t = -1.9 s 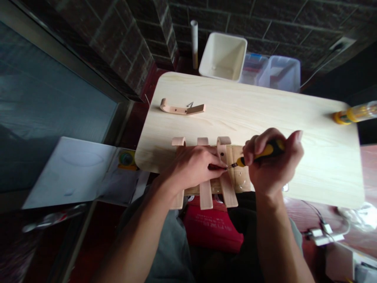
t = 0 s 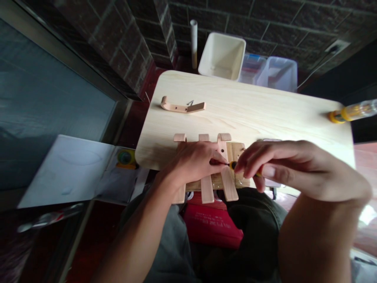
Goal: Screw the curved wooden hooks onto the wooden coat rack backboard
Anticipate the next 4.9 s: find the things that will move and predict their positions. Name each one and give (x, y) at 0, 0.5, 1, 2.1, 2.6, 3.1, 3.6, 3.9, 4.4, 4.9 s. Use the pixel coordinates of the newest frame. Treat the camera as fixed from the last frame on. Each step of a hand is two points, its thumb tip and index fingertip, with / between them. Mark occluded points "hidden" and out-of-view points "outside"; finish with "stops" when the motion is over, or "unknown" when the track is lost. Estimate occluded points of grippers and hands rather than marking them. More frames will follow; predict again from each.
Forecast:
yellow and black screwdriver: (243, 167) (249, 177) (247, 169) (243, 167) (243, 167) (237, 170) hidden hidden hidden (246, 170)
wooden coat rack board with three hooks: (209, 167) (208, 167) (207, 166) (207, 168) (207, 168) (208, 175) (208, 183) (208, 185) (211, 192) (216, 186)
left hand: (223, 165)/(224, 167) (222, 164)/(225, 168) (222, 166)/(225, 167) (223, 167)/(224, 166) (223, 167)/(223, 167) (221, 168)/(221, 167) (221, 174)/(212, 179) (222, 177)/(218, 180) (217, 177)/(217, 181) (211, 184)/(213, 167)
right hand: (267, 180)/(248, 182) (257, 188)/(239, 183) (260, 190)/(252, 185) (269, 176)/(255, 176) (256, 181)/(244, 171) (238, 174)/(242, 169) (234, 170)/(229, 160) (233, 173)/(229, 156) (242, 176)/(231, 168) (247, 177)/(236, 168)

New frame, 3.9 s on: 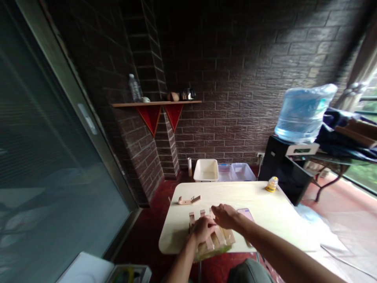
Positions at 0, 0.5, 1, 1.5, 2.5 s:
yellow and black screwdriver: hidden hidden (219, 214) (222, 208) (221, 184)
wooden coat rack board with three hooks: (210, 233) (211, 234) (213, 230) (213, 223) (216, 202)
left hand: (216, 227)/(215, 232) (213, 227)/(214, 231) (212, 233)/(211, 226) (204, 242)/(203, 231) (217, 200)/(220, 200)
right hand: (218, 219)/(215, 213) (220, 217)/(215, 214) (221, 216)/(216, 213) (223, 210)/(218, 205) (220, 187)/(219, 187)

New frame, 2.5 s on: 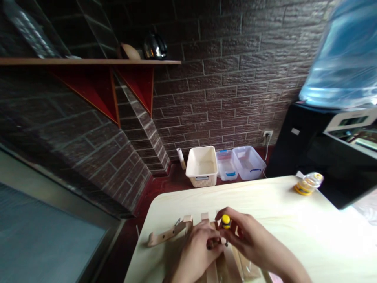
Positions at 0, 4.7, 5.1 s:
yellow and black screwdriver: (226, 225) (221, 229) (220, 231)
right hand: (223, 235)/(220, 232) (228, 238)/(214, 228) (227, 238)/(212, 223)

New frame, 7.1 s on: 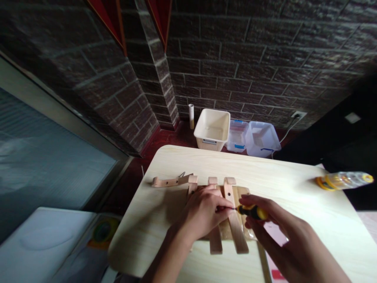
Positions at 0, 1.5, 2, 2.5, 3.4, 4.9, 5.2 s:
yellow and black screwdriver: (250, 211) (239, 204) (242, 204) (243, 207) (244, 200) (251, 204) (249, 204)
right hand: (252, 220)/(242, 202) (240, 210)/(230, 200) (248, 214)/(238, 194) (250, 219)/(240, 204) (247, 210)/(241, 194) (240, 213)/(239, 201) (242, 214)/(239, 198)

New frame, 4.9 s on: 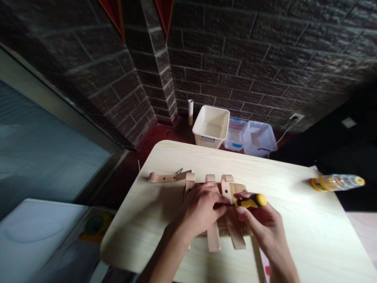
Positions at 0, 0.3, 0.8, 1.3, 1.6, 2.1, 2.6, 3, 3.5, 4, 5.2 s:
yellow and black screwdriver: (250, 202) (248, 203) (250, 201) (249, 201) (248, 201) (252, 207) (251, 210) (247, 207) (245, 207) (245, 207) (241, 209)
right hand: (238, 211)/(237, 199) (241, 212)/(238, 196) (243, 208)/(236, 194) (240, 208)/(237, 198) (240, 212)/(242, 188) (261, 214)/(240, 193) (262, 214)/(242, 202) (260, 216)/(252, 202) (255, 218)/(250, 205) (260, 216)/(251, 205) (253, 220)/(247, 210)

